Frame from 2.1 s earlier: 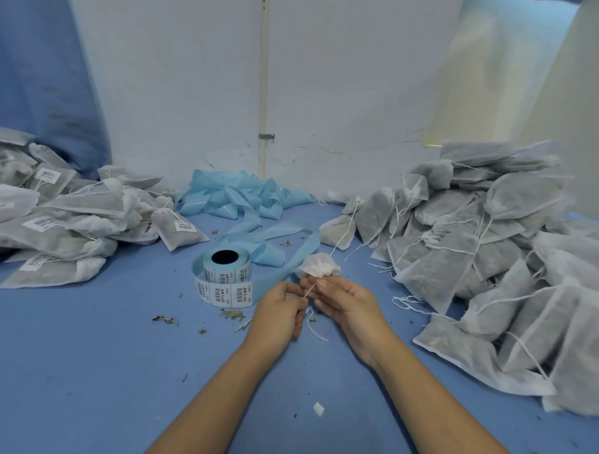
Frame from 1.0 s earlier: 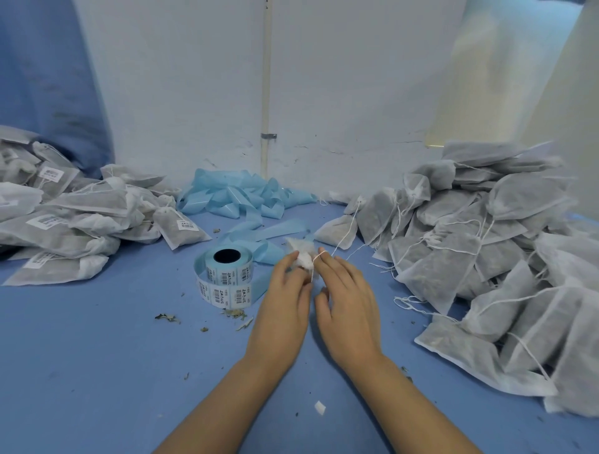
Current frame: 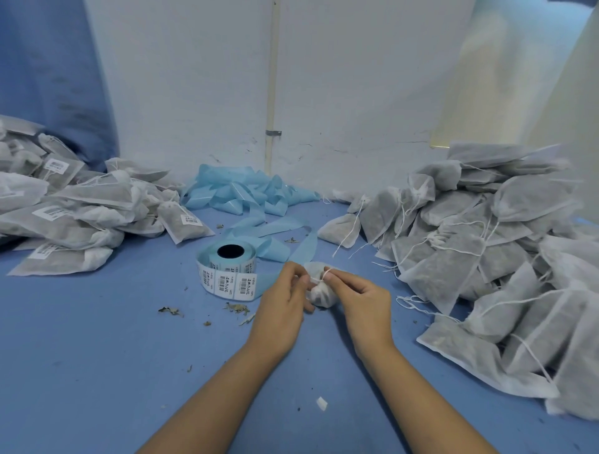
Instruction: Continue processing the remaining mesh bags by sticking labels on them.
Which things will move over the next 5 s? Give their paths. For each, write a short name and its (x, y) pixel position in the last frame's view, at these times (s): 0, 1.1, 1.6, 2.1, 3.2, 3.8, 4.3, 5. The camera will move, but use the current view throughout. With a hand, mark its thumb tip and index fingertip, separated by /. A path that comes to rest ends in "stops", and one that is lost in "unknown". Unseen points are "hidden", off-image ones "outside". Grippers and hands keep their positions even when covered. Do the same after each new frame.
white mesh drawstring bag: (320, 284) (324, 275) (319, 277) (319, 278) (294, 267) (268, 288) (313, 314) (300, 311)
roll of barcode labels on blue backing: (231, 268) (231, 268) (231, 268) (231, 268) (231, 268) (229, 264) (237, 265) (245, 266)
left hand: (306, 274)/(310, 283) (302, 274)/(308, 279) (300, 279)/(303, 281) (302, 292)/(308, 279) (296, 265)/(279, 255) (249, 275)/(252, 289) (305, 307)/(330, 281) (292, 301)/(307, 290)
right hand: (323, 276)/(322, 274) (316, 281)/(308, 283) (331, 278)/(330, 278) (341, 276)/(331, 277) (310, 280)/(314, 283) (311, 292)/(310, 291) (319, 282)/(320, 271) (324, 282)/(328, 258)

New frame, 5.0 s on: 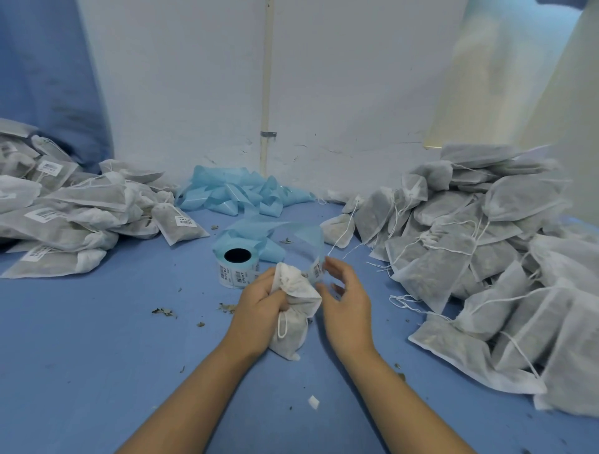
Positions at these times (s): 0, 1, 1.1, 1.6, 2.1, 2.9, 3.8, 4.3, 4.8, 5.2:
white mesh drawstring bag: (293, 311) (290, 300) (288, 290) (270, 270) (270, 267) (303, 269) hidden hidden hidden hidden
white mesh drawstring bag: (466, 355) (466, 355) (466, 355) (466, 355) (466, 355) (466, 355) (466, 355) (417, 306) (364, 253) (308, 269)
white barcode label: (317, 270) (331, 271) (327, 270) (285, 272) (282, 279) (309, 281) hidden hidden hidden hidden
left hand: (285, 301)/(300, 290) (279, 290)/(295, 260) (281, 284)/(279, 239) (274, 261)/(268, 241) (271, 258)/(266, 244) (301, 277)/(307, 272) (352, 287)/(369, 278) unknown
right hand: (317, 282)/(322, 258) (343, 269)/(339, 265) (339, 268)/(333, 261) (299, 282)/(293, 270) (294, 288)/(286, 276) (314, 268)/(309, 269) (329, 265)/(318, 261) unknown

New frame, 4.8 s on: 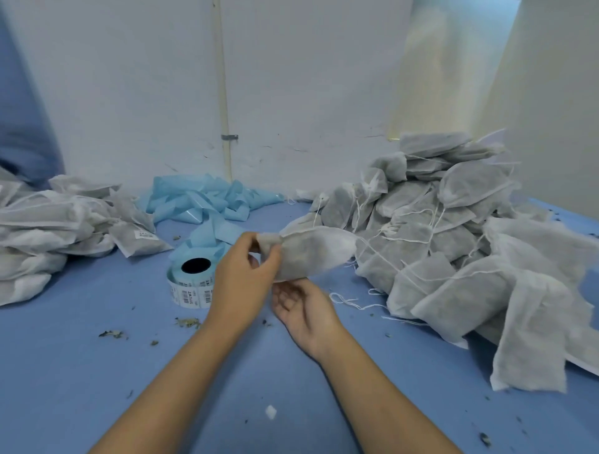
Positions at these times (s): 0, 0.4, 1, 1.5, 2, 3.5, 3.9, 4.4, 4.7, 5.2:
white mesh drawstring bag: (307, 253) (260, 274) (299, 267) (285, 266) (283, 262) (262, 253) (266, 261) (281, 283) (277, 284) (272, 274)
left hand: (276, 244)/(271, 248) (238, 248)/(230, 274) (266, 289)/(272, 294) (262, 283)/(270, 288) (265, 296)/(280, 278) (264, 278)/(270, 250) (260, 279)/(272, 282) (263, 284)/(268, 297) (248, 274)/(256, 284) (260, 278)/(267, 280)
right hand: (281, 281)/(278, 276) (277, 293)/(284, 252) (299, 266)/(293, 271) (288, 269)/(278, 292) (273, 289)/(267, 291) (280, 293)/(271, 264) (275, 287)/(264, 249) (284, 275)/(282, 271) (269, 282)/(264, 280) (265, 288)/(269, 291)

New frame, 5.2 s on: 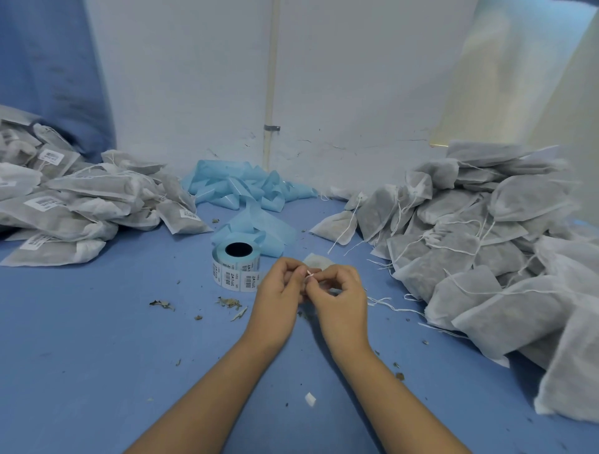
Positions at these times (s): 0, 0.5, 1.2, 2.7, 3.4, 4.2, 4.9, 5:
white mesh drawstring bag: (317, 266) (318, 267) (313, 267) (295, 262) (305, 250) (285, 291) (301, 299) (300, 299)
roll of barcode labels on blue backing: (238, 265) (238, 265) (238, 265) (238, 265) (238, 265) (236, 258) (251, 261) (251, 260)
left hand: (304, 268)/(311, 272) (305, 268)/(313, 274) (299, 267)/(305, 271) (270, 239)/(272, 235) (310, 262)/(283, 237) (262, 266)/(262, 288) (293, 286)/(301, 288) (288, 292)/(295, 293)
right hand: (307, 280)/(313, 282) (317, 270)/(318, 277) (318, 274)/(310, 278) (318, 265)/(327, 269) (321, 264)/(326, 268) (304, 282)/(305, 283) (324, 273)/(340, 259) (328, 271)/(347, 257)

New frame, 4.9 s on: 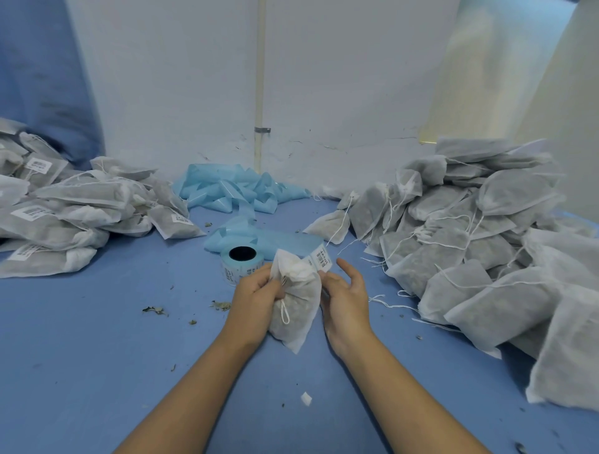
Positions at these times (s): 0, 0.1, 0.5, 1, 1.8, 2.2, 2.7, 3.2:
white mesh drawstring bag: (295, 300) (294, 299) (293, 299) (294, 299) (272, 264) (262, 260) (260, 258) (256, 251)
roll of barcode labels on blue backing: (242, 263) (242, 263) (241, 264) (242, 264) (230, 260) stops
white barcode label: (320, 258) (316, 257) (318, 261) (320, 267) (304, 262) (277, 268) (276, 271) (271, 265)
left hand: (286, 287)/(295, 288) (282, 293)/(288, 294) (282, 293)/(293, 293) (284, 290)/(288, 291) (269, 263)/(268, 246) (259, 256)/(260, 250) (259, 255)/(256, 251) (267, 260)/(259, 248)
right hand: (317, 273)/(333, 258) (322, 270)/(340, 256) (304, 273)/(308, 262) (328, 264)/(320, 262) (313, 265)/(307, 255) (289, 279)/(282, 269) (291, 298)/(270, 272) (291, 297)/(274, 258)

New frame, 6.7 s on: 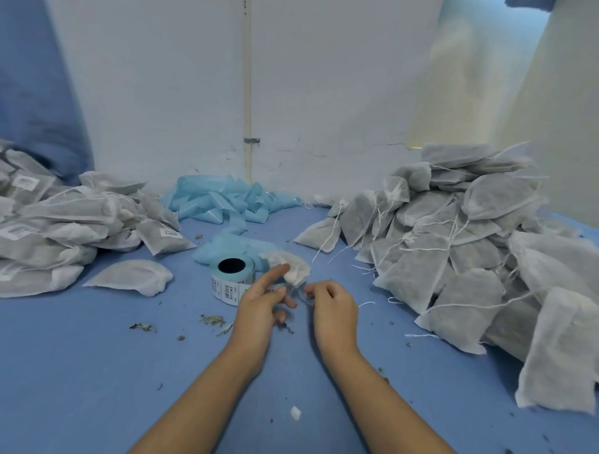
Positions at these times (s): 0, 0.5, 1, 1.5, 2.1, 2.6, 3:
left hand: (281, 291)/(290, 267) (288, 288)/(280, 271) (285, 278)/(290, 287) (288, 291)/(296, 280) (299, 306)/(316, 276) (290, 290)/(296, 293) (285, 285)/(284, 289)
right hand: (311, 285)/(301, 289) (305, 274)/(302, 280) (305, 280)/(299, 283) (292, 287)/(288, 291) (307, 286)/(301, 287) (319, 272)/(307, 272) (316, 279)/(311, 289)

